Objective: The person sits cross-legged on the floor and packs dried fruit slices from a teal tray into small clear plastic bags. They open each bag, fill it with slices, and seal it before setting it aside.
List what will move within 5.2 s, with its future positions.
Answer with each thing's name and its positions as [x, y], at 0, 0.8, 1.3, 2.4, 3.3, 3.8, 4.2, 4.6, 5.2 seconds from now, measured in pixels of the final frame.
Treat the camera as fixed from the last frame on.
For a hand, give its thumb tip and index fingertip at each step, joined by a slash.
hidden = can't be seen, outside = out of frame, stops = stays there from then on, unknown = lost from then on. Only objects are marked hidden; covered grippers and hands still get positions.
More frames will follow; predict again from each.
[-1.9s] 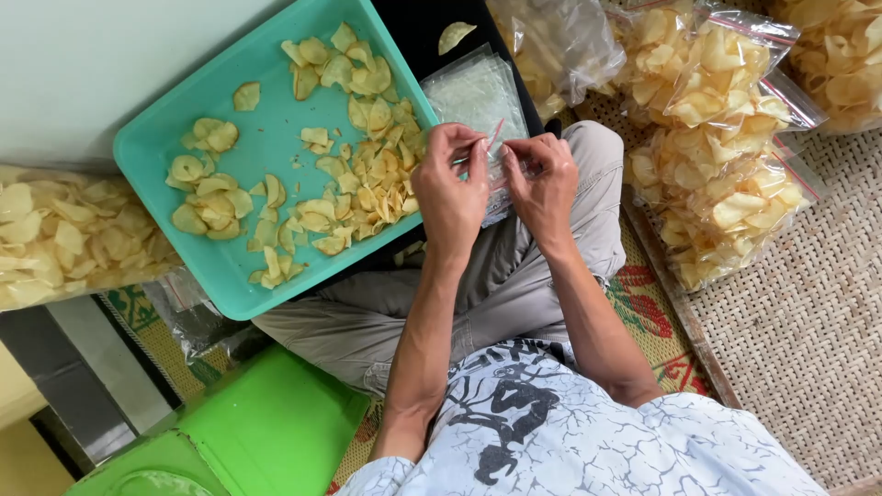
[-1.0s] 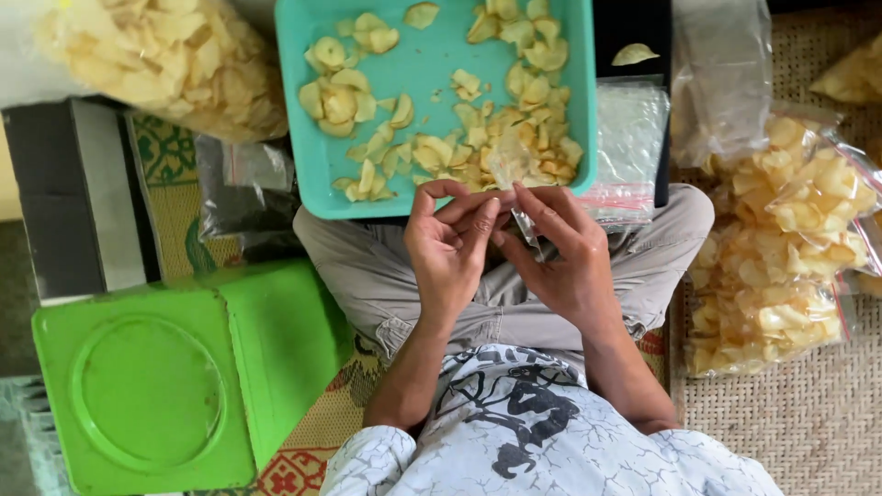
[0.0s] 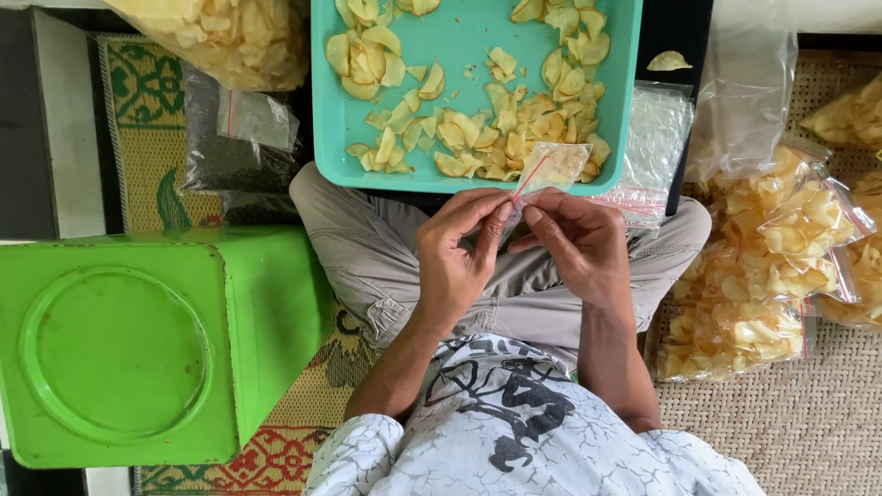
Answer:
small clear zip bag with red seal: [547, 172] [565, 175] [563, 187] [520, 182] [526, 195] [521, 183] [514, 193] stops
left hand: [506, 204]/[513, 197] [516, 225]/[528, 202] [515, 225]/[531, 213] [513, 216]/[528, 225] [534, 228]/[533, 233] stops
right hand: [525, 210]/[516, 211] [524, 210]/[531, 211] [527, 215]/[526, 222] [528, 211]/[518, 207] [539, 238]/[539, 239] [546, 220]/[542, 221] [549, 223]/[548, 226] [547, 230]/[543, 228] [547, 230]/[543, 229]

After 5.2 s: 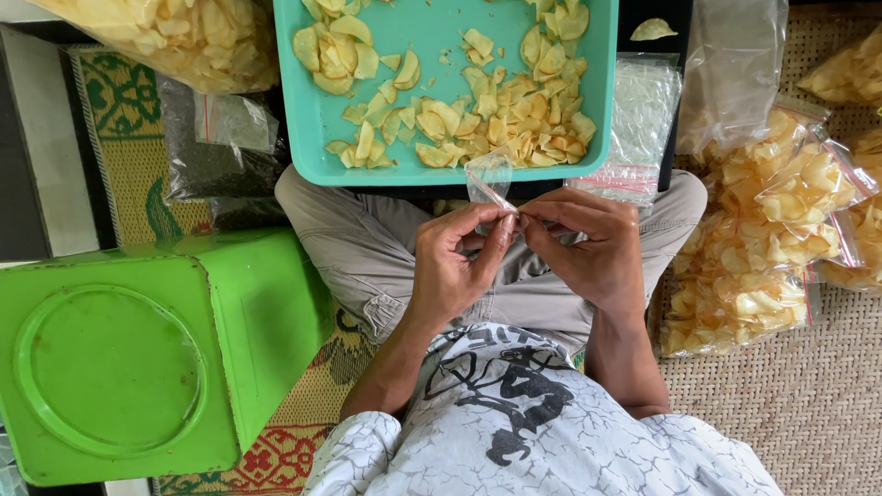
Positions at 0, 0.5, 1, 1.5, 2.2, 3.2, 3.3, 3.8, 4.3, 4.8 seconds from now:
small clear zip bag with red seal: [489, 182] [488, 182] [485, 191] [489, 185] [490, 181] [560, 190] [557, 194] [558, 173] [510, 162] [514, 169]
left hand: [507, 219]/[513, 215] [503, 220]/[510, 218] [509, 228]/[517, 229] [513, 225]/[518, 226] [507, 217]/[511, 217] [514, 224]/[531, 208] [525, 241]/[531, 210] [511, 227]/[511, 228] [478, 210]/[481, 229] [478, 186]/[473, 184]
right hand: [524, 219]/[519, 218] [523, 219]/[513, 216] [517, 224]/[513, 228] [518, 213]/[514, 216] [516, 213]/[512, 214] [527, 223]/[520, 232] [526, 222]/[521, 230] [522, 224]/[520, 229] [499, 208]/[508, 224] [490, 206]/[511, 198]

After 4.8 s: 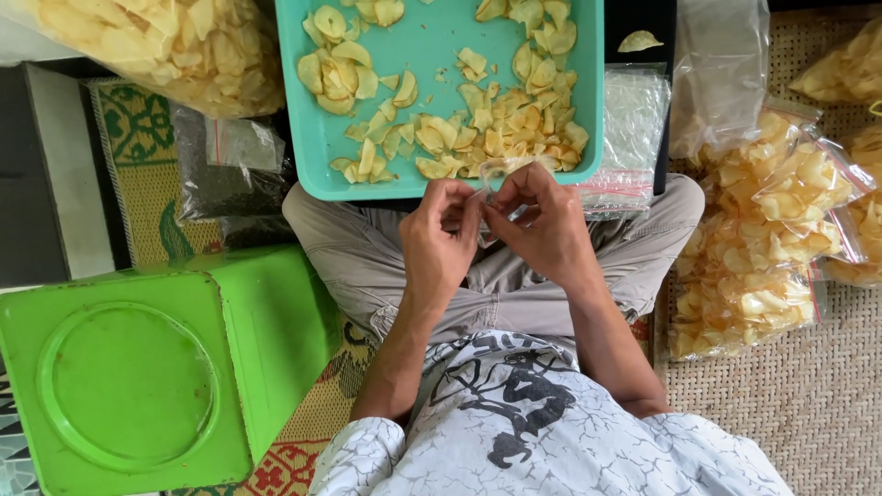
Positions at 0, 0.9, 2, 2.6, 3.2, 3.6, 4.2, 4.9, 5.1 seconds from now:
small clear zip bag with red seal: [507, 176] [467, 173] [484, 142] [485, 148] [473, 138] [477, 137] [464, 140] stops
pale yellow dried slice: hidden hidden hidden [547, 48] [525, 76] [482, 120] hidden hidden hidden
left hand: [473, 193]/[469, 192] [438, 186]/[449, 172] [470, 138]/[474, 131] [469, 137]/[471, 111] [448, 121]/[450, 110] [455, 123]/[458, 114] [468, 144]/[466, 127] [427, 131]/[430, 123] [426, 131]/[426, 124]
right hand: [486, 213]/[505, 204] [503, 174]/[498, 162] [494, 145]/[493, 142] [537, 42]/[556, 47] [543, 71]/[539, 81] [498, 128]/[504, 134] [484, 141]/[482, 153] [572, 157]/[587, 134] [561, 145]/[564, 137]

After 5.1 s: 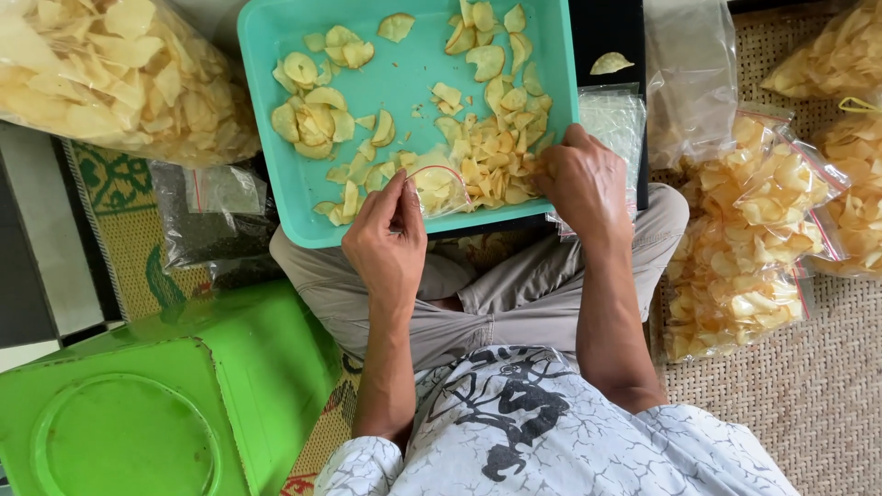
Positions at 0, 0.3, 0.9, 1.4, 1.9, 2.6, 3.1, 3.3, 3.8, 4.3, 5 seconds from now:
small clear zip bag with red seal: [438, 189] [435, 190] [435, 193] [427, 195] [434, 198] [437, 195] [445, 190] [451, 190] [479, 189] [511, 188] [528, 183]
yellow dried slice: hidden hidden hidden hidden hidden [496, 147] [474, 194] [463, 184] [480, 181] hidden hidden
left hand: [406, 184]/[406, 177] [401, 185]/[400, 176] [409, 189]/[400, 177] [394, 186]/[394, 179] [414, 187]/[396, 174] [407, 185]/[406, 181] [419, 185]/[419, 175] [430, 192]/[432, 182] [454, 190]/[457, 179] [490, 188]/[489, 174] [506, 181]/[504, 167]
right hand: [542, 176]/[545, 168] [513, 160]/[513, 137] [518, 135]/[504, 115] [514, 153]/[515, 146] [489, 163]/[474, 139] [476, 157]/[485, 146] [449, 206]/[452, 190] [443, 185]/[452, 178] [484, 177]/[482, 172] [565, 175]/[572, 136] [565, 160]/[570, 155]

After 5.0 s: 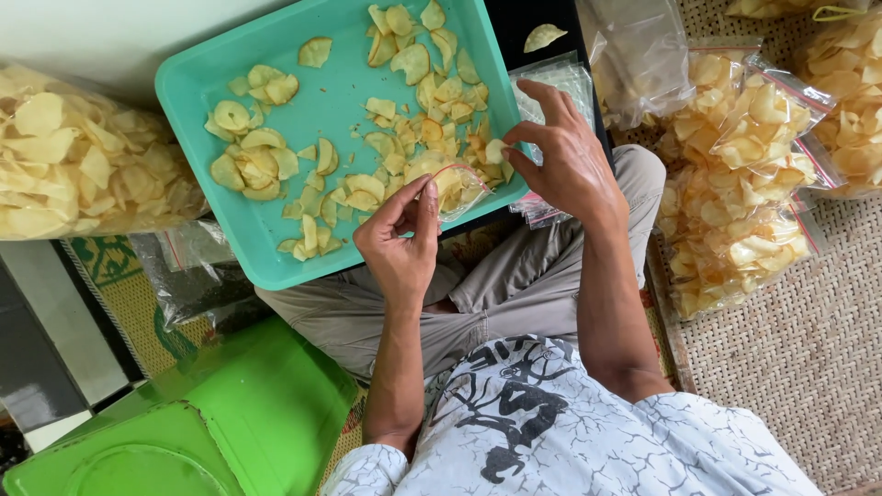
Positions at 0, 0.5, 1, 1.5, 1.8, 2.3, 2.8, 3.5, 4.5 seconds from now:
small orange-edged dried slice: hidden hidden [494, 155] [495, 135] [469, 186] [461, 166] hidden hidden hidden
left hand: [433, 193]/[431, 178] [428, 191]/[426, 177] [423, 192]/[418, 178] [437, 184]/[431, 169] [441, 183]/[437, 167] [444, 182]/[442, 163] [411, 186]/[409, 174] [412, 184]/[408, 171] [455, 180]/[455, 168]
right hand: [503, 152]/[507, 145] [488, 163]/[492, 139] [493, 165]/[498, 147] [495, 145]/[503, 136] [474, 196]/[474, 178] [476, 174]/[476, 174] [481, 195]/[486, 184] [485, 177]/[490, 170] [482, 187]/[480, 185]

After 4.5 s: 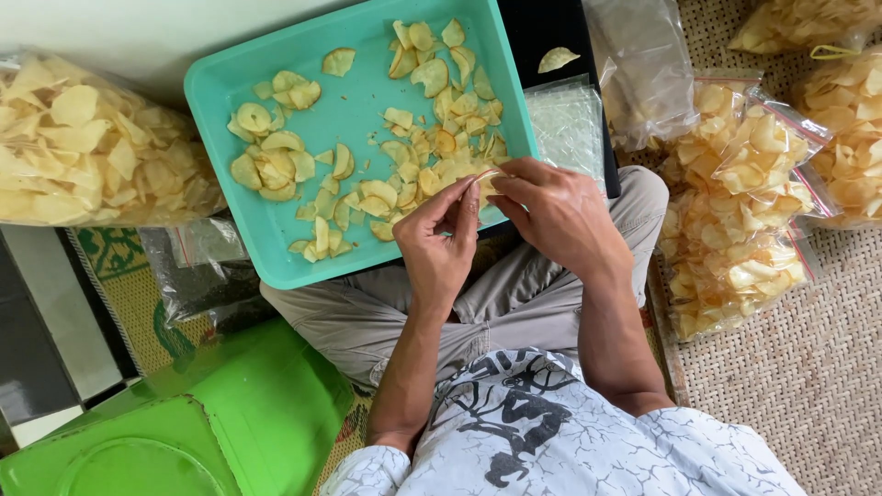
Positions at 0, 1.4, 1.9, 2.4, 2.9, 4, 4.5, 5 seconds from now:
small clear zip bag with red seal: [482, 193] [460, 183] [465, 178] [477, 187] [463, 182] [491, 187] [499, 194] [442, 186]
large pale yellow dried slice: hidden [454, 68] [490, 108] [467, 166] hidden hidden hidden hidden
pale yellow dried slice: hidden hidden hidden hidden hidden [514, 202] [500, 187] hidden
left hand: [476, 187]/[475, 176] [432, 185]/[426, 168] [439, 175]/[433, 158] [468, 183]/[471, 171] [432, 182]/[433, 169] [468, 181]/[468, 165] [492, 183]/[494, 171] [411, 191]/[406, 175]
right hand: [498, 195]/[497, 194] [437, 67]/[471, 85] [507, 117]/[514, 117] [488, 176]/[486, 179] [528, 174]/[530, 160] [518, 187]/[519, 181] [516, 177]/[503, 175] [526, 152]/[525, 144]

